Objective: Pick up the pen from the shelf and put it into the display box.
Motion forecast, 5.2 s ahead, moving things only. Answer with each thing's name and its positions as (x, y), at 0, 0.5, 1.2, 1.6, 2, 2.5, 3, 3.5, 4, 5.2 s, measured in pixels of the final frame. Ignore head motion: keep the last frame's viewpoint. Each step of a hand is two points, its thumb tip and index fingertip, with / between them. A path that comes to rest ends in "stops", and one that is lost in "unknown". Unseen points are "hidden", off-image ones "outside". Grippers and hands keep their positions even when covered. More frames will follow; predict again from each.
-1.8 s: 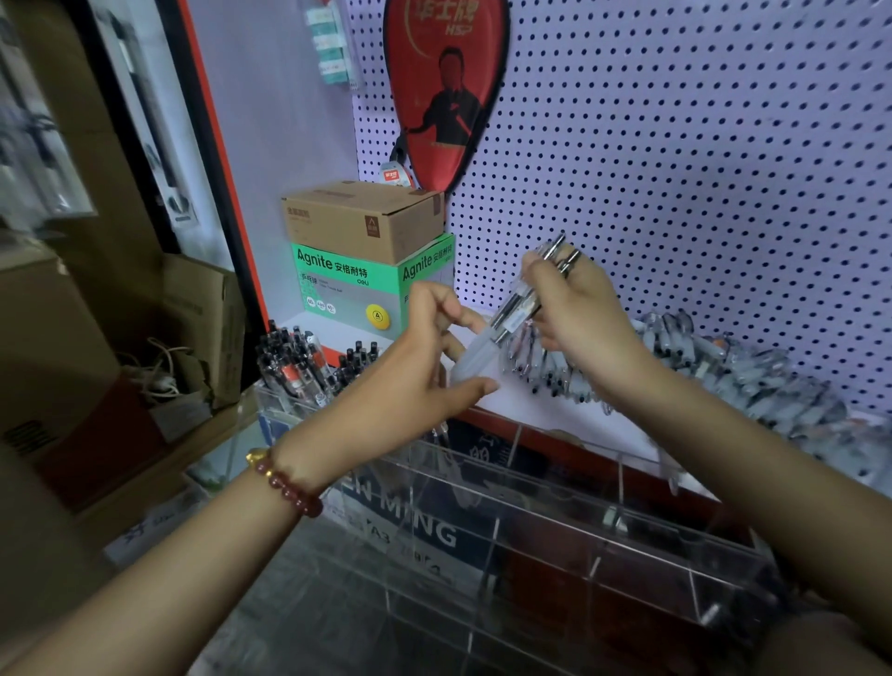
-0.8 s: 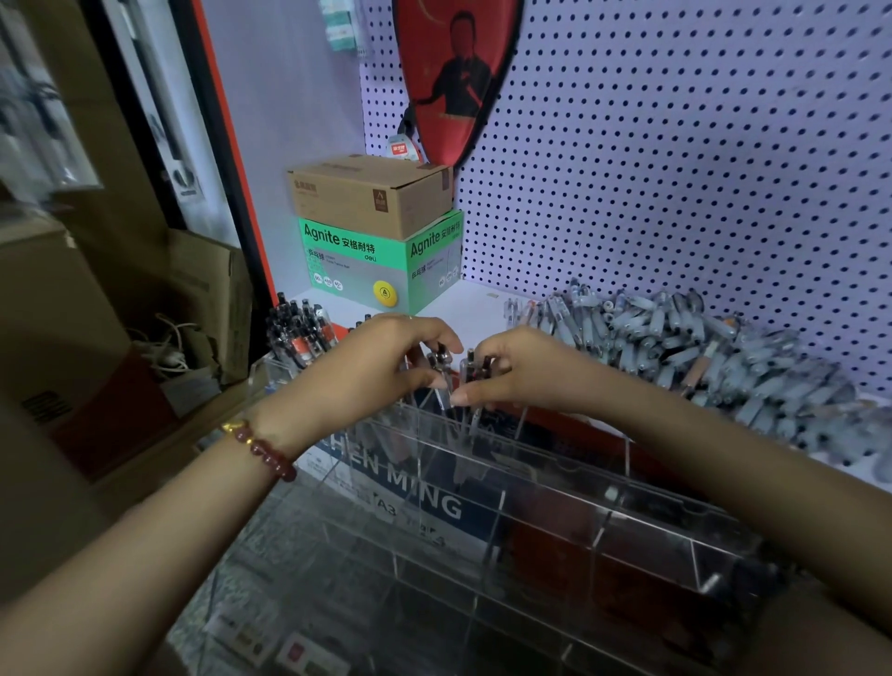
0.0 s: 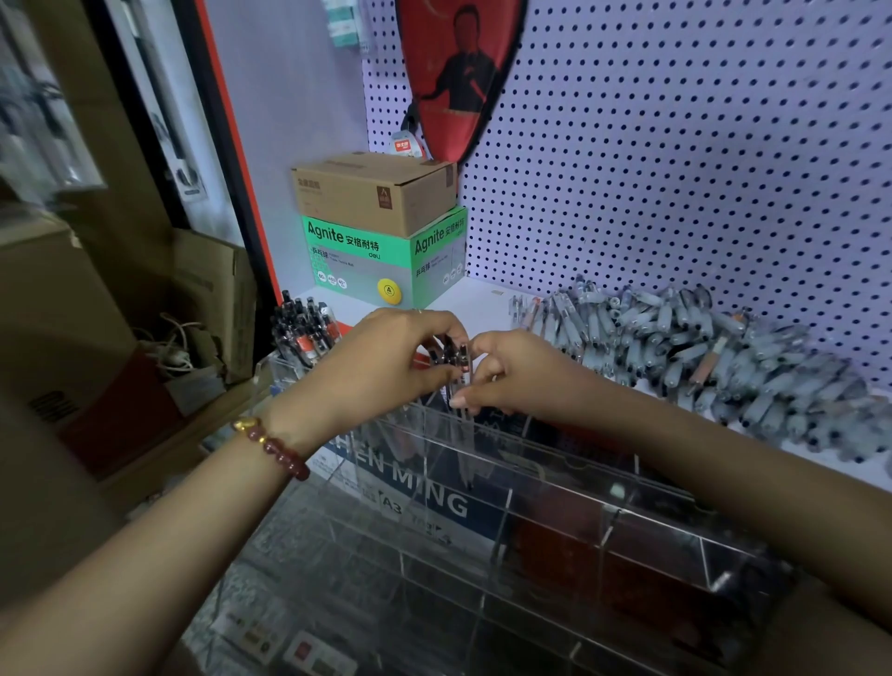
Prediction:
clear gel pen: hidden hidden (513, 328) (497, 327) (454, 235) (428, 248) (420, 238) (430, 217) (483, 275) (465, 394)
pink pen with red label: hidden hidden hidden hidden hidden (517, 322) (509, 252) (430, 203) (507, 256) (489, 388)
left hand: (457, 375)/(466, 348) (479, 341)/(474, 322) (470, 283)/(477, 278) (467, 278)/(476, 276) (462, 264)/(476, 225) (442, 245)/(455, 234) (434, 237)/(453, 227) (446, 211)/(471, 230) (500, 297)/(504, 285) (457, 389)/(478, 334)
right hand: (446, 402)/(456, 380) (518, 310)/(503, 316) (498, 352)/(496, 325) (499, 335)/(487, 326) (472, 269)/(480, 260) (506, 352)/(510, 328) (512, 256)/(513, 249) (447, 258)/(477, 264) (483, 231)/(487, 272) (465, 393)/(483, 385)

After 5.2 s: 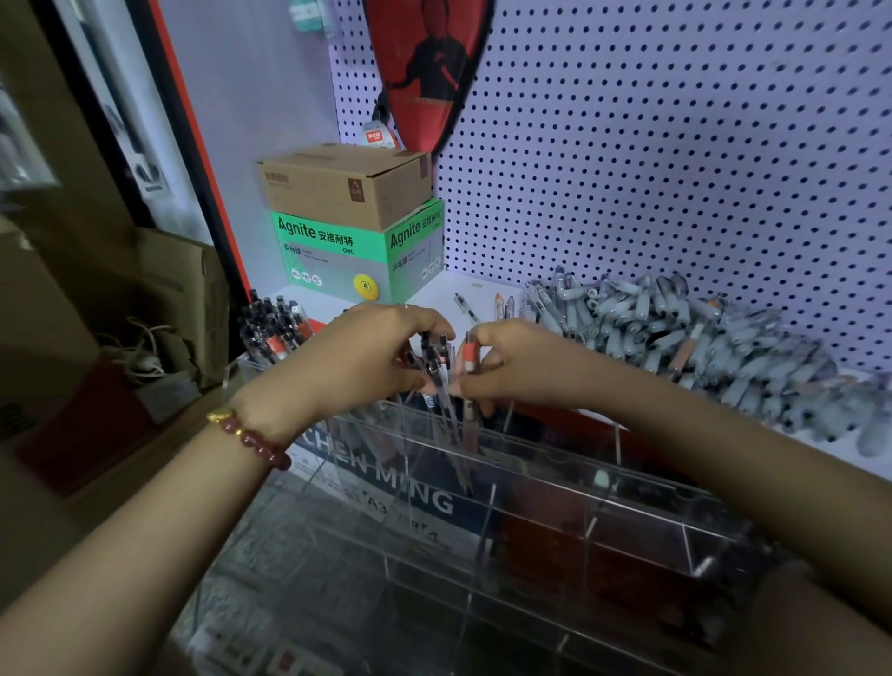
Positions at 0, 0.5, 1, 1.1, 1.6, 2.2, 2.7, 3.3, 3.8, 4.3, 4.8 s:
pink pen with red label: (468, 383) (449, 392) stops
clear pen with frosted grip: (467, 309) (467, 309) (467, 309) (467, 309) (472, 313) (455, 253) (383, 232) (385, 237) (384, 239) (401, 225) (456, 255)
pink pen with orange top: (499, 307) (499, 307) (499, 307) (499, 307) (499, 307) (499, 307) (499, 307) (470, 331) (467, 301) (411, 226) (465, 248)
left hand: (435, 386)/(455, 329) (438, 379)/(454, 338) (447, 381)/(454, 336) (454, 366)/(453, 327) (420, 268)/(444, 267) (424, 248)/(423, 212) (399, 235)/(407, 220) (402, 244)/(410, 232) (401, 245)/(409, 233) (424, 229)/(430, 261) (467, 272)/(484, 277)
right hand: (443, 390)/(463, 381) (424, 400)/(437, 356) (443, 414)/(456, 388) (454, 401)/(448, 364) (474, 323)/(474, 311) (463, 253)/(465, 261) (472, 281)/(462, 287) (503, 344)/(501, 343) (489, 303)/(478, 304) (407, 281)/(412, 276) (505, 207)/(487, 254)

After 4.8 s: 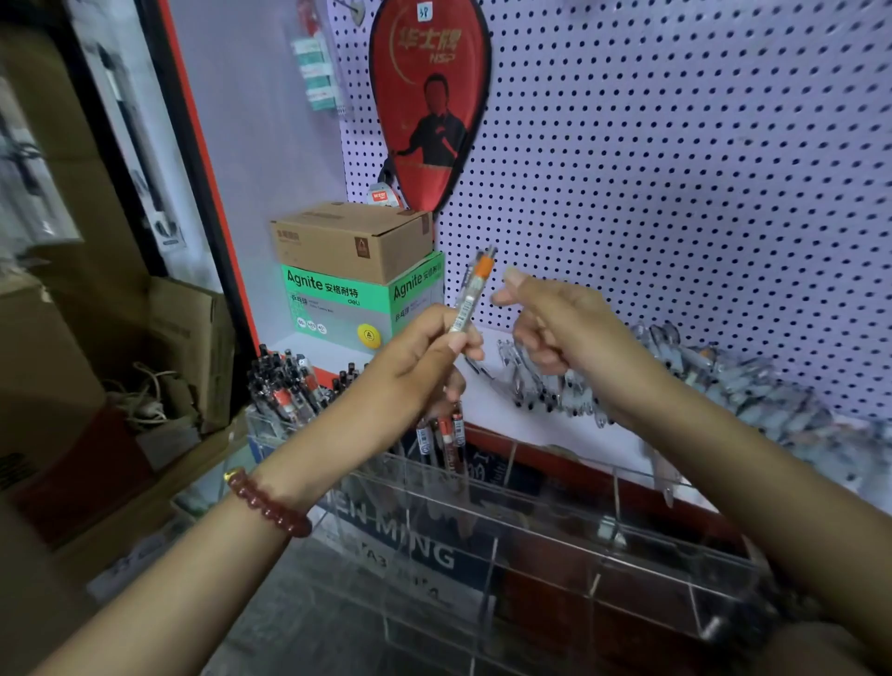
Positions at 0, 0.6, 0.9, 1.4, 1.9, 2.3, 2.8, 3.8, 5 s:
clear pen with frosted grip: (456, 318) (506, 348) (484, 394) (464, 432) stops
pink pen with orange top: (464, 314) (509, 365) (489, 412) (469, 432) (450, 436) stops
clear pen with frosted grip: (481, 371) (481, 371) (481, 371) (481, 371) (481, 371) (481, 371) (481, 371) (450, 294) (389, 299)
left hand: (466, 332)/(482, 337) (481, 414)/(491, 355) (461, 434)/(471, 384) (468, 446)/(454, 409) (463, 442)/(452, 391) (464, 438)/(451, 395) (460, 375)/(452, 348) (410, 323)/(427, 316) (400, 305)/(426, 307)
right hand: (501, 275)/(485, 314) (507, 306)/(513, 329) (472, 368)/(481, 385) (466, 448)/(464, 434) (455, 455)/(454, 427) (460, 438)/(460, 440) (520, 366)/(502, 357) (457, 305)/(464, 324) (508, 354)/(500, 346)

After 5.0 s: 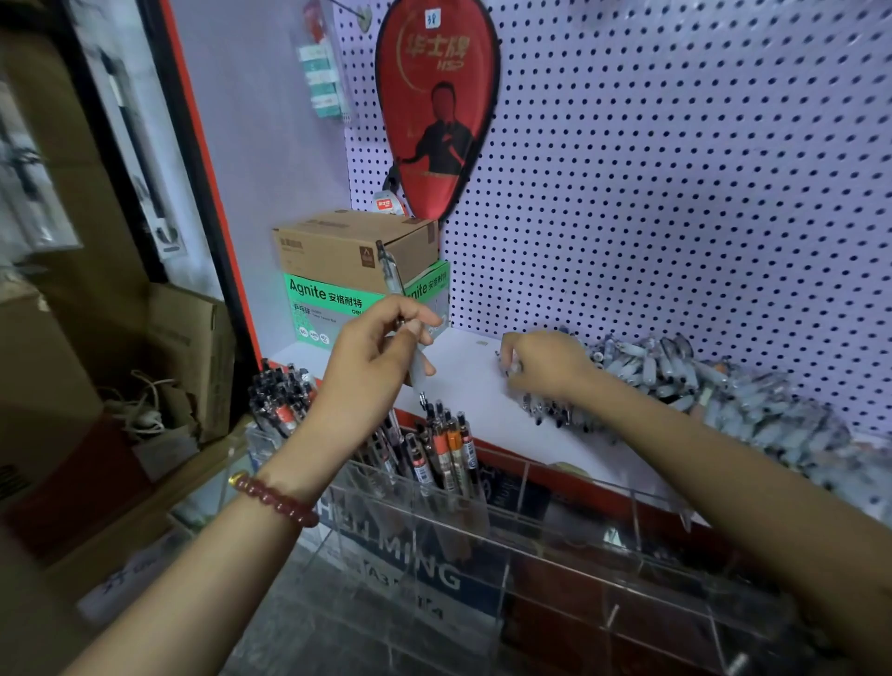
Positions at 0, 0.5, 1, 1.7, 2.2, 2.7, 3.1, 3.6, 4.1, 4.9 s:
clear pen with frosted grip: (404, 323) (401, 333) (408, 308) (569, 372) (545, 428) (496, 471) (491, 476) (471, 478) hidden hidden
black gel pen with label: (509, 365) (477, 293) (397, 310) (554, 353) (539, 398) (491, 454) (471, 463) (462, 466) hidden hidden
clear pen with frosted grip: hidden hidden hidden hidden (483, 400) (483, 400) (483, 400) (483, 400) (483, 400) (442, 324)
left hand: (408, 320)/(436, 322) (405, 323)/(436, 326) (432, 306)/(434, 317) (540, 388)/(534, 328) (481, 439)/(470, 399) (476, 460)/(468, 422) (467, 462)/(467, 416) (465, 467)/(466, 420) (472, 406)/(458, 390) (434, 324)/(453, 301)
right hand: (516, 368)/(508, 360) (497, 288)/(492, 288) (420, 406)/(427, 403) (522, 314)/(518, 351) (506, 362)/(515, 392) (464, 488)/(491, 465) (457, 496)/(467, 433) (451, 492)/(467, 454) (512, 374)/(499, 373) (445, 341)/(471, 359)

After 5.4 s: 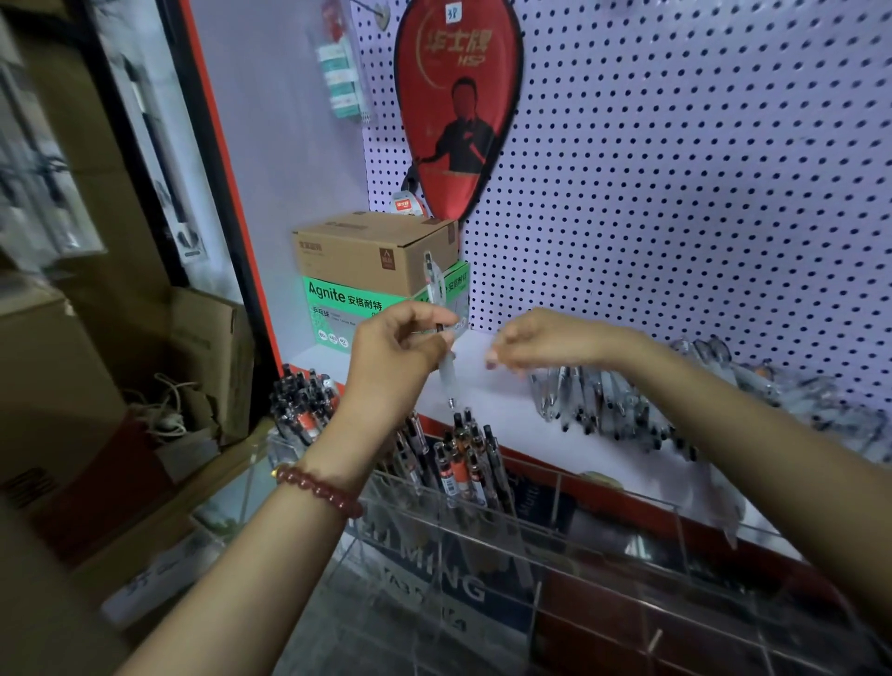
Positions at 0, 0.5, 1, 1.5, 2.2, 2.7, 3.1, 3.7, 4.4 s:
clear pen with frosted grip: (440, 329) (442, 330) (446, 331) (506, 332) (571, 370) (558, 423) (531, 462) (527, 486) (528, 492)
gray gel pen: hidden (538, 379) (463, 293) (495, 332) (566, 345) (553, 397) (533, 441) (520, 469) (525, 476)
left hand: (448, 332)/(458, 318) (446, 327)/(458, 318) (432, 297)/(458, 306) (493, 324)/(501, 327) (561, 400)/(539, 347) (519, 461)/(510, 429) (515, 443)/(499, 430) (514, 501)/(503, 423) (509, 491)/(500, 445)
right hand: (489, 362)/(497, 375) (541, 374)/(543, 375) (484, 323)/(488, 325) (496, 364)/(514, 402) (534, 336)/(542, 350) (531, 382)/(543, 393) (506, 451)/(519, 451) (500, 493)/(520, 483) (501, 508)/(517, 485)

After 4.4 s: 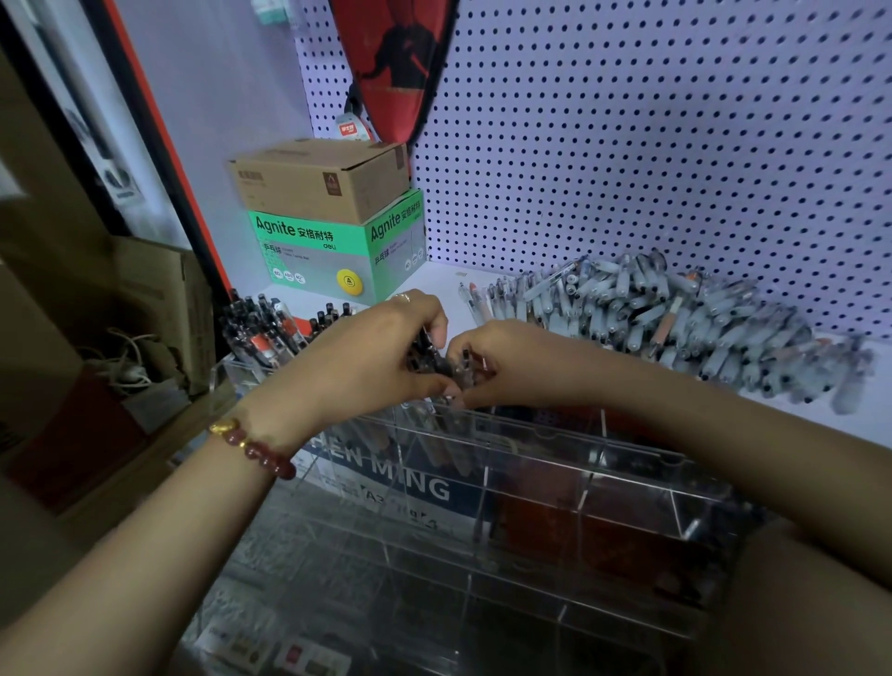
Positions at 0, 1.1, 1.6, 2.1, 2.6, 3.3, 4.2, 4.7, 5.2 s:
pink pen with red label: hidden (476, 304) (472, 298) (447, 219) (346, 233) (345, 229) (363, 225) (459, 205) (484, 293)
clear pen with frosted grip: hidden hidden (448, 285) (448, 285) (448, 285) (425, 282) (321, 167) (432, 178) (471, 315)
left hand: (453, 386)/(443, 346) (469, 355)/(448, 323) (422, 276)/(423, 279) (405, 253)/(418, 229) (356, 221)/(368, 214) (356, 217)/(371, 211) (395, 203)/(406, 196) (475, 256)/(420, 137) (461, 359)/(466, 315)
right hand: (448, 403)/(463, 384) (493, 296)/(481, 297) (477, 318)/(493, 303) (453, 245)/(460, 242) (443, 283)/(432, 287) (466, 299)/(458, 301) (407, 345)/(396, 309) (456, 214)/(448, 225) (461, 267)/(479, 301)

